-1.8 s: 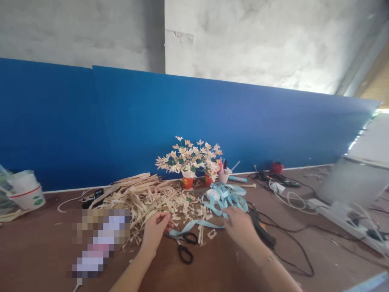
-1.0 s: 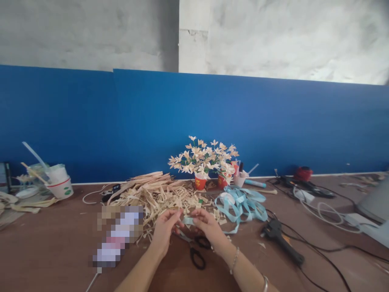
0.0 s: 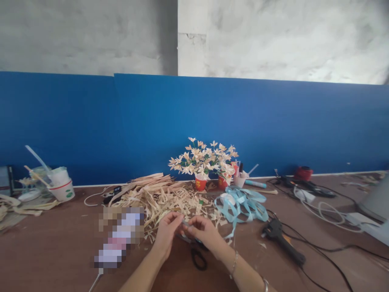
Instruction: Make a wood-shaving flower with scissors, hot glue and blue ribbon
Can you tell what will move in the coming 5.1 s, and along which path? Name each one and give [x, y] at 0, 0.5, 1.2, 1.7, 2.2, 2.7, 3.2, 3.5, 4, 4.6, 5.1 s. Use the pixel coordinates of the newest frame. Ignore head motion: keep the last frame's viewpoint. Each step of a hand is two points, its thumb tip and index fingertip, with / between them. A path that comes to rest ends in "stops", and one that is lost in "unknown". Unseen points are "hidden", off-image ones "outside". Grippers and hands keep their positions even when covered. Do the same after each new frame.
left hand: [184, 215]/[184, 219] [188, 221]/[188, 224] [191, 222]/[190, 226] [191, 223]/[191, 227] [192, 223]/[191, 227] [188, 221]/[188, 224] [191, 223]/[192, 228] [190, 223]/[193, 229] [192, 224]/[193, 228] [185, 223]/[188, 224] [191, 222]/[190, 219]
right hand: [187, 228]/[189, 229] [193, 221]/[191, 221] [191, 218]/[195, 224] [191, 219]/[195, 226] [191, 218]/[195, 226] [197, 215]/[198, 212] [194, 218]/[192, 224] [194, 220]/[193, 226] [194, 220]/[193, 224] [198, 222]/[191, 217] [196, 221]/[194, 222]

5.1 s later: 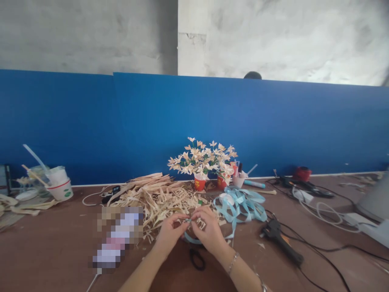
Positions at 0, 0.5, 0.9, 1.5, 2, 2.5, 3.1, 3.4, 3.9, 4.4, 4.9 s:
light blue ribbon: [189, 227] [185, 233] [185, 234] [190, 234] [188, 233] [188, 236] [190, 233] [189, 229] [189, 229] [190, 232] [188, 235]
left hand: [190, 222]/[189, 219] [187, 221]/[186, 226] [186, 220]/[186, 228] [190, 224]/[190, 225] [189, 223]/[187, 228] [188, 222]/[186, 229] [189, 225]/[190, 226] [188, 223]/[189, 228] [189, 225]/[189, 226] [190, 227]/[190, 227] [191, 226]/[188, 230]
right hand: [195, 221]/[193, 222] [192, 231]/[187, 219] [192, 226]/[189, 223] [193, 226]/[193, 231] [193, 228]/[190, 221] [193, 227]/[191, 224] [194, 229]/[194, 232] [193, 229]/[191, 223] [198, 226]/[193, 225] [196, 231]/[193, 233] [194, 232]/[192, 228]

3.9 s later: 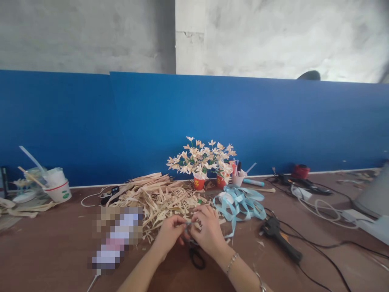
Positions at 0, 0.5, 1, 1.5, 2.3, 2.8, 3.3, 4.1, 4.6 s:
right hand: [197, 226]/[193, 224] [196, 230]/[193, 233] [194, 232]/[191, 227] [194, 227]/[191, 228] [192, 228]/[189, 225] [193, 226]/[191, 228] [193, 231]/[190, 228] [192, 229]/[190, 235] [193, 228]/[191, 231]

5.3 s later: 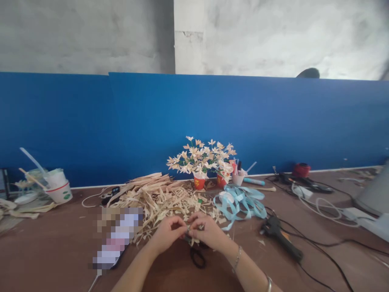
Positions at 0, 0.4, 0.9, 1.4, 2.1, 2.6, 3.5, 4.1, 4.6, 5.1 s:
wood-shaving flower: [193, 240] [192, 238] [194, 241] [194, 237] [188, 240] [186, 241] [185, 242] [184, 234] stops
right hand: [189, 233]/[189, 236] [192, 230]/[191, 232] [189, 233]/[190, 235] [189, 228]/[191, 231] [191, 221]/[187, 216] [186, 227]/[184, 224] [186, 225]/[188, 228] [188, 218]/[191, 225] stops

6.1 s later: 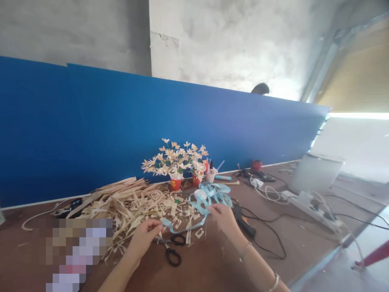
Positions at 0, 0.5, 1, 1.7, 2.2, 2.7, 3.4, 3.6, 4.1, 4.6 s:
light blue ribbon: [185, 230] [185, 231] [185, 231] [184, 231] [185, 230] [185, 231] [167, 223] stops
black hot glue gun: [243, 221] [244, 215] [253, 210] [260, 201] hidden hidden [179, 233] stops
right hand: [209, 207]/[209, 212] [250, 223]/[251, 219] [254, 216]/[252, 212] [259, 211]/[258, 207] unknown

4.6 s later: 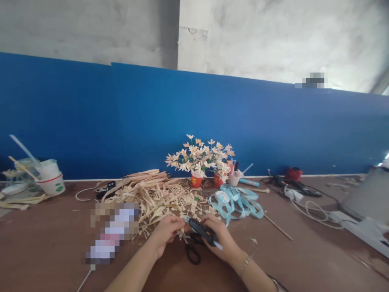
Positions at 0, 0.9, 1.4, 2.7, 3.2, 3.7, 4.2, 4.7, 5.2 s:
light blue ribbon: [187, 220] [187, 221] [187, 221] [207, 232] [207, 233] [188, 221] stops
black hot glue gun: [202, 232] [203, 235] [203, 236] [257, 216] [278, 234] stops
right hand: [206, 238]/[203, 235] [205, 239]/[201, 234] [205, 236]/[201, 232] [258, 223]/[260, 221] [248, 221]/[243, 216] [188, 221]/[187, 221] [187, 219]/[187, 222] stops

